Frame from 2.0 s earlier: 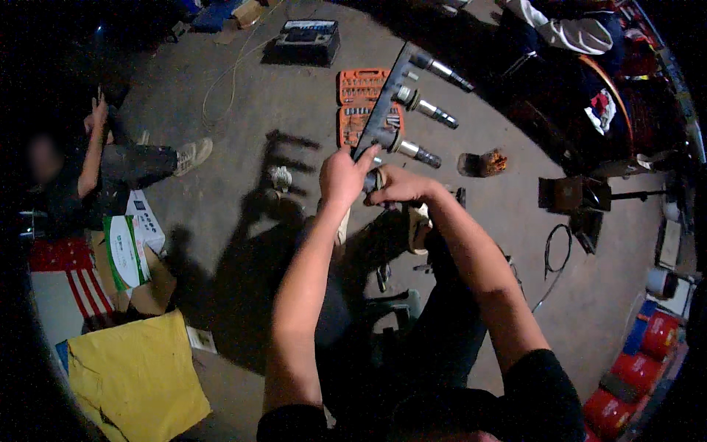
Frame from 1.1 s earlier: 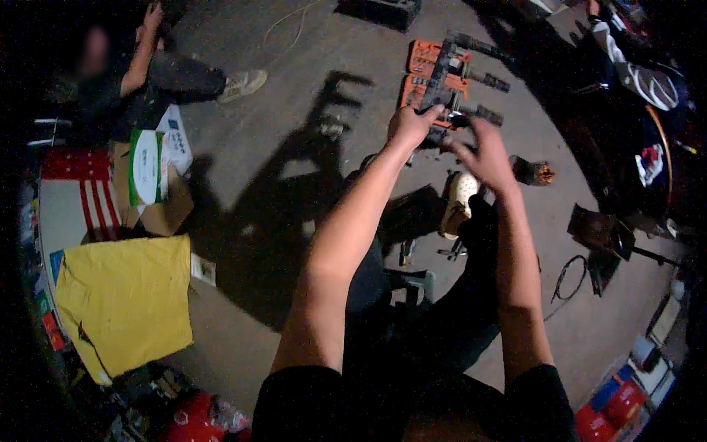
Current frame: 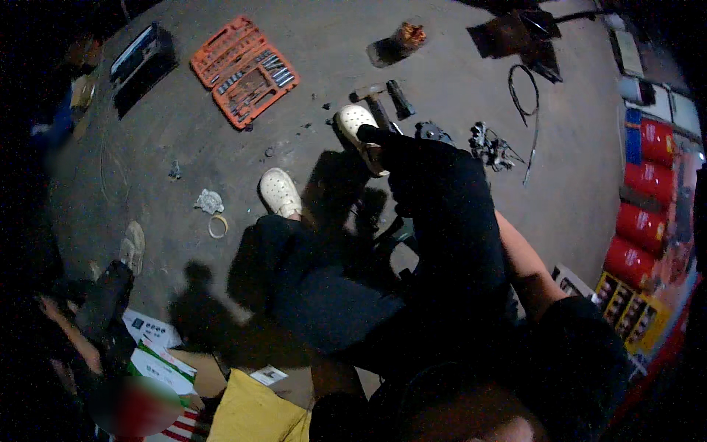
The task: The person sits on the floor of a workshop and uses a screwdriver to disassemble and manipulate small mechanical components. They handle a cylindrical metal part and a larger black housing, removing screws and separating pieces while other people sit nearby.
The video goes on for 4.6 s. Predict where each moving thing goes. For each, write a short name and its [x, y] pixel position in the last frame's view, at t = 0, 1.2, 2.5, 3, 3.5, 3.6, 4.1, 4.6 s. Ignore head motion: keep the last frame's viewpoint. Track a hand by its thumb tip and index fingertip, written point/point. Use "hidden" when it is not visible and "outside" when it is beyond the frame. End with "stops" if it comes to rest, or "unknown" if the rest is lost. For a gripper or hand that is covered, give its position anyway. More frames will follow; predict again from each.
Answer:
black gear housing with silver motor: [433, 133] [425, 144] [396, 71] [349, 118] [351, 107] [352, 106] [347, 97] [254, 82]
left hand: [264, 304]/[268, 299] [234, 155]/[232, 154] [324, 98]/[328, 103] [298, 97]/[317, 95] [303, 85]/[320, 70] [300, 85]/[319, 68] [280, 90]/[303, 62] [206, 104]/[184, 82]
right hand: [441, 177]/[444, 170] [421, 156]/[416, 161] [415, 103]/[422, 83] [388, 138]/[384, 101] [398, 134]/[389, 92] [400, 131]/[391, 92] [401, 113]/[391, 87] [329, 94]/[344, 34]

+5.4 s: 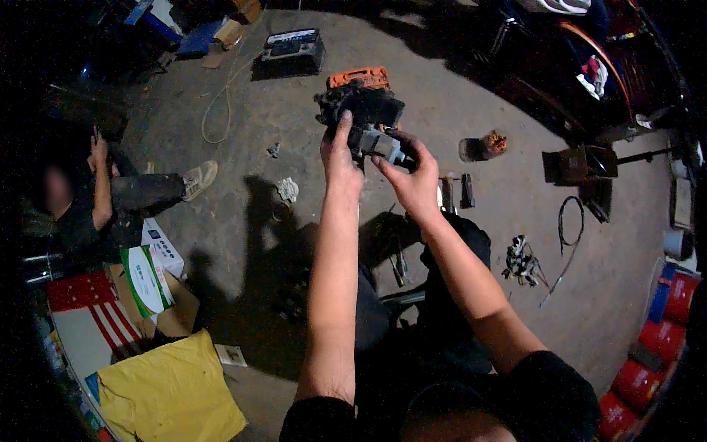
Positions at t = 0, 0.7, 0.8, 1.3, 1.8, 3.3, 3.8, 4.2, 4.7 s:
black gear housing with silver motor: [363, 119] [358, 124] [359, 124] [354, 129] [328, 145] [343, 165] [341, 164] [331, 162] [311, 168]
left hand: [345, 116]/[339, 111] [331, 124]/[351, 117] [331, 125]/[352, 116] [334, 122]/[357, 120] [317, 147]/[338, 146] [321, 154]/[341, 151] [314, 150]/[331, 147] [316, 160]/[330, 155] [297, 169]/[317, 160]
right hand: [377, 160]/[393, 136] [373, 159]/[399, 133] [371, 161]/[397, 135] [367, 173]/[387, 144] [352, 181]/[372, 149] [378, 178]/[379, 162] [375, 178]/[374, 164] [399, 176]/[401, 161] [463, 253]/[467, 254]

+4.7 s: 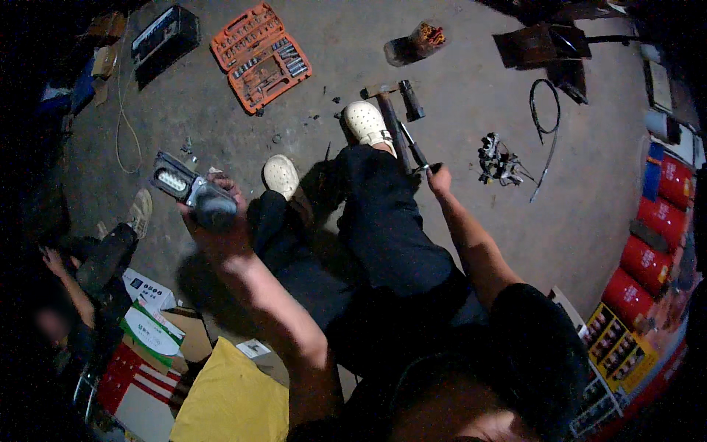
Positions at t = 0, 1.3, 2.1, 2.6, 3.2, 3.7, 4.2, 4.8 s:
black gear housing with silver motor: [193, 190] [218, 147] [176, 180] [186, 164] [186, 158] [193, 159] [193, 137] [223, 112]
black-handled screwdriver with ratchet bar: [425, 166] [462, 107] [246, 151] [259, 147] [266, 144] [268, 157] [268, 152] [281, 154]
left hand: [178, 204]/[196, 174] [197, 162]/[209, 145] [145, 190]/[150, 169] [154, 178]/[161, 154] [148, 176]/[166, 156] [157, 167]/[178, 148] [169, 155]/[179, 131] [194, 125]/[211, 108]
right hand: [426, 169]/[432, 167] [472, 113]/[478, 105] [266, 160]/[263, 131] [281, 159]/[274, 131] [276, 171]/[279, 145] [301, 179]/[282, 148] [279, 178]/[286, 164] [283, 220]/[290, 161]

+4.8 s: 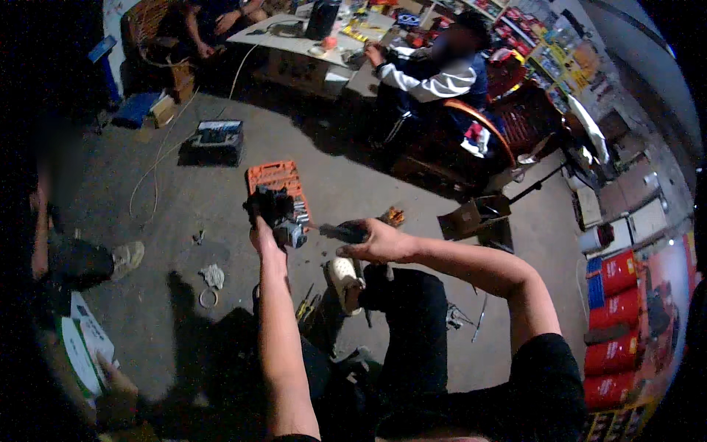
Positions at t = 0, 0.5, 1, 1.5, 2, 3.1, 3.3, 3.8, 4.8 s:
black gear housing with silver motor: [278, 215] [287, 215] [282, 215] [280, 216] [282, 214] [281, 211] [307, 219] [300, 227] [287, 232]
black-handled screwdriver with ratchet bar: [344, 232] [349, 231] [342, 233] [344, 236] [338, 232] [335, 243] [364, 250] [360, 254] [350, 262]
left hand: [260, 211]/[269, 210] [261, 214]/[270, 215] [261, 208]/[264, 206] [256, 207]/[266, 206] [259, 204]/[272, 202] [266, 216]/[272, 215] [286, 216]/[297, 220] [285, 221]/[296, 223] [262, 229]/[275, 225]
right hand: [344, 254]/[343, 239] [346, 244]/[349, 248] [347, 255]/[352, 246] [364, 248]/[347, 231] [344, 247]/[342, 248] [350, 262]/[350, 251] [382, 267]/[373, 251] [383, 266]/[368, 248] [363, 271]/[354, 258]

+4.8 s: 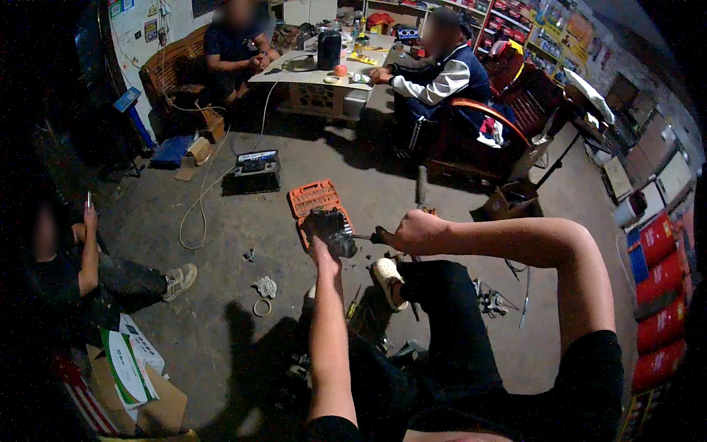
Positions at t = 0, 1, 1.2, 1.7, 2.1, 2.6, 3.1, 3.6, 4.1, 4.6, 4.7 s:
black-handled screwdriver with ratchet bar: [383, 238] [375, 231] [371, 229] [378, 223] [365, 216] [366, 219] [368, 221] [366, 222] [374, 227] [382, 228] [375, 233]
left hand: [308, 232]/[319, 228] [311, 222]/[317, 217] [306, 220]/[315, 212] [303, 225]/[313, 215] [303, 222]/[311, 210] [304, 225]/[313, 213] [307, 220]/[314, 212] [312, 221]/[319, 211] [312, 220]/[319, 216] [325, 222]/[323, 230] [315, 226]/[307, 236]
right hand: [396, 244]/[387, 234] [393, 236]/[384, 227] [381, 244]/[382, 242] [381, 223]/[392, 224] [371, 219]/[371, 206] [381, 225]/[372, 210] [383, 229]/[378, 214] [380, 230]/[376, 217] [376, 234]/[376, 232] [389, 246]/[378, 230] [382, 244]/[374, 231]

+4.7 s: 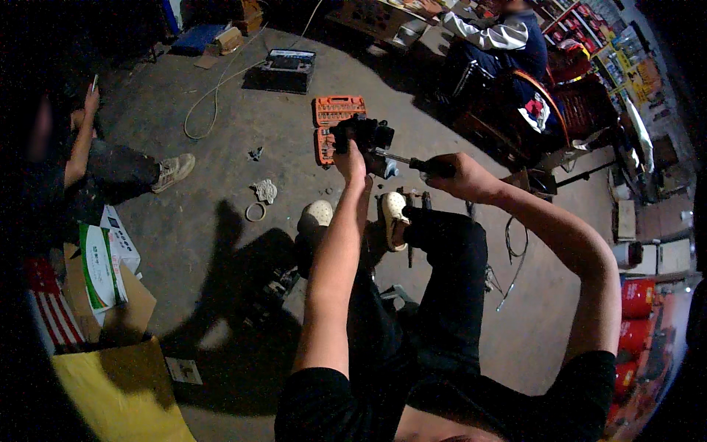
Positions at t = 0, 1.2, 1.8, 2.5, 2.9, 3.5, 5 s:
black-handled screwdriver with ratchet bar: [426, 167] [425, 162] [427, 167] [432, 162] [415, 160] [421, 169] [446, 172]
left hand: [352, 139]/[338, 147] [349, 131]/[344, 141] [350, 134]/[340, 147] [350, 131]/[359, 128] [354, 137]/[359, 132] [351, 135]/[355, 136] [347, 130]/[345, 141]
right hand: [430, 181]/[425, 164] [446, 175]/[426, 155] [440, 182]/[430, 166] [437, 172]/[425, 164] [410, 176]/[417, 172] [435, 188]/[435, 181] [456, 186]/[454, 177]

